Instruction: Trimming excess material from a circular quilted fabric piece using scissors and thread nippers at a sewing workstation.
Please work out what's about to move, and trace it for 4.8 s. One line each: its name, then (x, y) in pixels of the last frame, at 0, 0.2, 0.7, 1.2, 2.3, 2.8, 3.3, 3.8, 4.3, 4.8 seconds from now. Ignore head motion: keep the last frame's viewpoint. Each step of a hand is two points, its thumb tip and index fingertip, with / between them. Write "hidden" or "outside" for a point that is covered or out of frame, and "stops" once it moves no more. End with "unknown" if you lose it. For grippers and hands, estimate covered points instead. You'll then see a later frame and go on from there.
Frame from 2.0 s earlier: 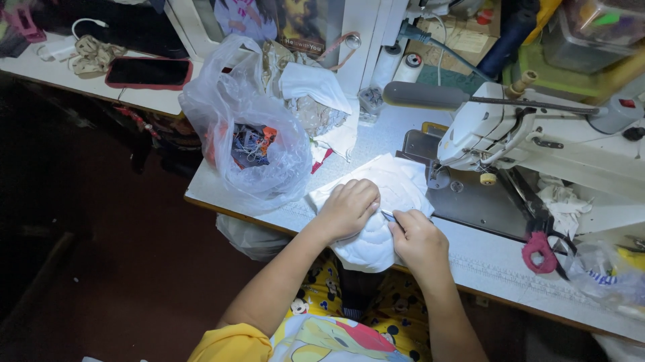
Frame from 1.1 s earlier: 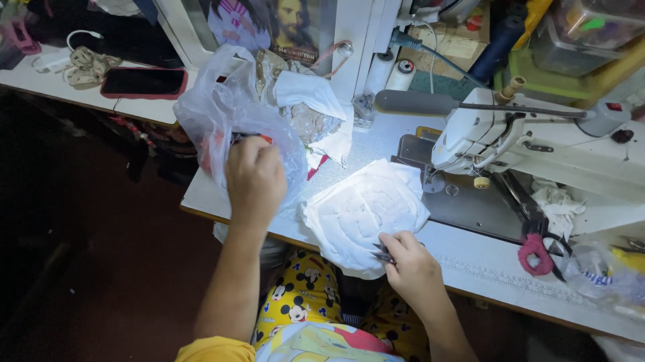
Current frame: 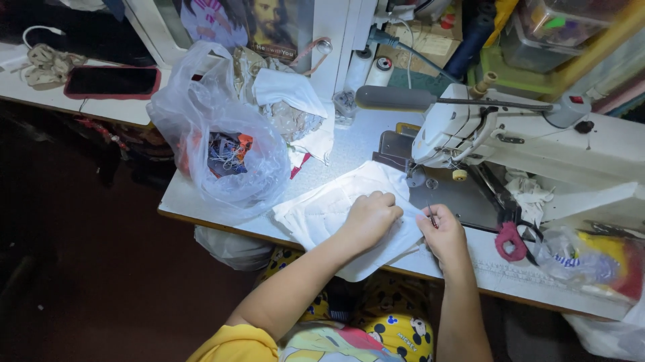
white quilted fabric piece: (348, 218) (347, 219) (350, 218) (353, 217) (356, 219) (354, 220) (357, 221) (357, 221) (356, 226) (372, 247)
red thread nippers: (433, 218) (433, 219) (437, 221) (437, 221) (383, 218) (362, 217) (436, 215) (464, 224) (484, 242) (484, 242)
left hand: (394, 217)/(393, 219) (395, 212)/(394, 213) (388, 200)/(387, 202) (237, 142)/(227, 145) (353, 200)/(349, 204) (354, 201)/(349, 204) (276, 173)/(283, 173) (270, 181)/(274, 162) (328, 257)/(356, 243) (333, 224)/(338, 212)
right hand: (420, 219)/(421, 217) (420, 221)/(421, 220) (422, 222)/(421, 223) (430, 215)/(425, 209) (372, 222)/(378, 213) (362, 218)/(368, 219) (430, 216)/(436, 212) (458, 230)/(470, 217) (414, 263)/(401, 229) (437, 235)/(436, 220)

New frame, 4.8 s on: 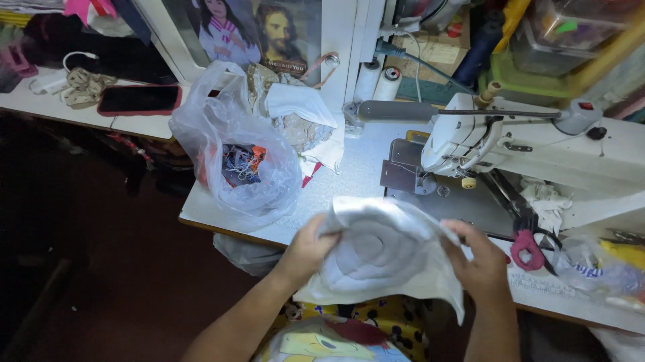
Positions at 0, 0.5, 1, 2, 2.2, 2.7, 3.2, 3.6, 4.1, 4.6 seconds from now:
white quilted fabric piece: (379, 253) (362, 235) (362, 224) (367, 229) stops
white sewing thread: hidden hidden (409, 166) (455, 174) (442, 183) (413, 189) (417, 172) (424, 164) (432, 177) (423, 181)
left hand: (340, 230)/(345, 219) (386, 254)/(380, 220) (386, 231)/(372, 194) (463, 170)/(465, 180) (444, 182)/(445, 187) (413, 207)/(406, 209) (407, 176)/(407, 174) (415, 154)/(416, 153) (433, 171)/(432, 169) (424, 175)/(418, 177)
right hand: (446, 243)/(445, 228) (417, 244)/(410, 230) (455, 228)/(452, 218) (441, 247)/(442, 240) (442, 250)/(442, 243) (442, 211)/(444, 190) (436, 178)/(431, 174) (441, 175)/(435, 171) (433, 187)/(425, 188) (423, 195)/(420, 195)

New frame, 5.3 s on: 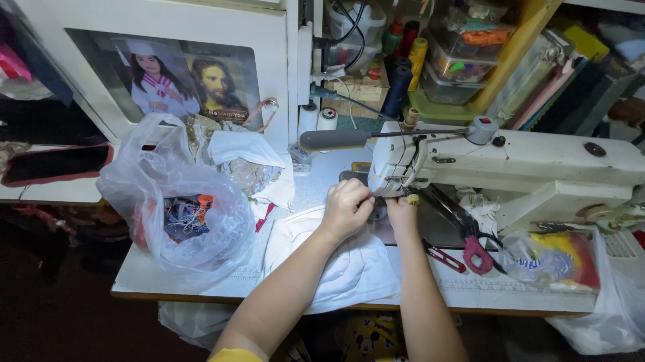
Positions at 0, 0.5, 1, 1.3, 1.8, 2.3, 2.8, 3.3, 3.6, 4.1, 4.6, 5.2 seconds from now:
red thread nippers: (444, 258) (444, 258) (444, 258) (444, 258) (444, 258) (444, 258) (444, 258) (444, 258) (427, 250) (420, 246) (403, 288) (399, 257)
white sewing thread: (377, 199) (378, 202) (384, 187) (386, 191) (380, 193) (381, 195) (373, 210) (378, 232) (381, 248) (393, 279) (391, 264) (370, 255)
left hand: (372, 198)/(369, 200) (382, 205)/(378, 213) (387, 183)/(380, 193) (388, 188)/(380, 195) (380, 186)/(372, 192) (380, 183)/(374, 195) (367, 197)/(361, 196) (389, 270)/(386, 270) (381, 281)/(383, 287) (391, 324)/(397, 330) (382, 292)/(397, 271) (353, 261)/(354, 260)
right hand: (385, 192)/(391, 189) (374, 208)/(375, 212) (380, 209)/(374, 213) (380, 215)/(373, 217) (379, 233)/(368, 230) (378, 231)/(374, 236) (378, 244)/(369, 245) (397, 274)/(392, 281) (426, 268)/(418, 258) (402, 230)/(399, 228) (386, 290)/(395, 303) (389, 260)/(394, 270)

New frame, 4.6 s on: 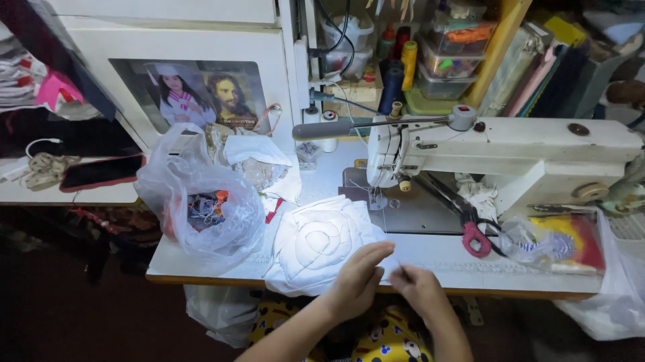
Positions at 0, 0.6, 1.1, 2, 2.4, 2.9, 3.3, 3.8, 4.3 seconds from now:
red thread nippers: (405, 274) (399, 244) (380, 232) (368, 261) (364, 260) (355, 237) (361, 218) (368, 235) (232, 183)
white sewing thread: (391, 249) (372, 243) (363, 233) (355, 233) (353, 234) (336, 217) (341, 213) (332, 216) hidden
left hand: (380, 272)/(393, 252) (356, 248)/(358, 247) (348, 238)/(358, 234) (349, 234)/(352, 238) (349, 237)/(352, 242) (333, 219)/(334, 218) (325, 214)/(326, 214) (321, 215)/(321, 216) (328, 215)/(325, 220)
right hand: (391, 276)/(399, 288) (391, 247)/(396, 257) (371, 235)/(373, 241) (368, 242)/(356, 253) (361, 241)/(357, 255) (359, 243)/(358, 234) (356, 222)/(358, 222) (370, 232)/(372, 238) (243, 192)/(243, 186)

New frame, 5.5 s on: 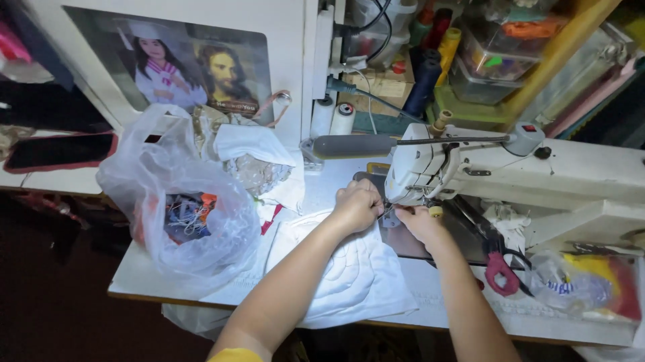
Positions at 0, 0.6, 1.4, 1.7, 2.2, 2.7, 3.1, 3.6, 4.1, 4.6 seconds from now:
white sewing thread: (389, 206) (388, 206) (388, 204) (388, 204) (388, 203) (387, 204) (388, 204) (389, 207) (403, 212) (404, 213)
left hand: (379, 209)/(377, 214) (382, 209)/(378, 215) (380, 209)/(380, 214) (381, 207)/(381, 214) (381, 206)/(380, 212) (381, 206)/(380, 213) (381, 206)/(379, 213) (378, 204)/(378, 212) (363, 191)/(374, 192) (373, 211)/(373, 196)
right hand: (393, 213)/(402, 213) (389, 209)/(398, 211) (394, 209)/(399, 209) (393, 211)/(397, 210) (392, 211)/(397, 210) (392, 209)/(396, 210) (394, 210)/(397, 210) (412, 210)/(415, 213) (450, 196)/(454, 199) (432, 220)/(430, 208)

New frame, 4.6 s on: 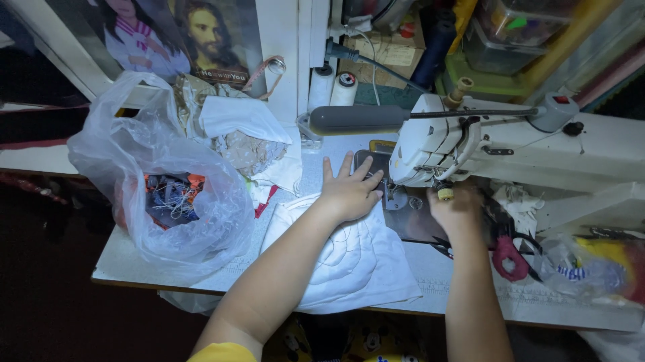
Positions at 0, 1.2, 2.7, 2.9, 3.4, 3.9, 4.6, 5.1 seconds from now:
white quilted fabric piece: (340, 253) (340, 253) (340, 253) (340, 253) (340, 253) (323, 252) (344, 258) (348, 262)
red thread nippers: (450, 249) (450, 249) (451, 286) (460, 298) (463, 280) (368, 296) (432, 287) (407, 299)
white sewing thread: (411, 193) (392, 198) (371, 176) stops
left hand: (379, 192)/(378, 176) (374, 196)/(392, 194) (359, 338)/(367, 335) (368, 360)/(379, 353) outside (332, 263)/(327, 230) (368, 257)/(366, 247) (360, 236)/(352, 241)
right hand: (440, 201)/(438, 188) (403, 212)/(393, 205) (445, 236)/(450, 223) (457, 249)/(459, 236) (469, 246)/(461, 234) (372, 245)/(373, 239) (405, 254)/(401, 253) (389, 265)/(396, 252)

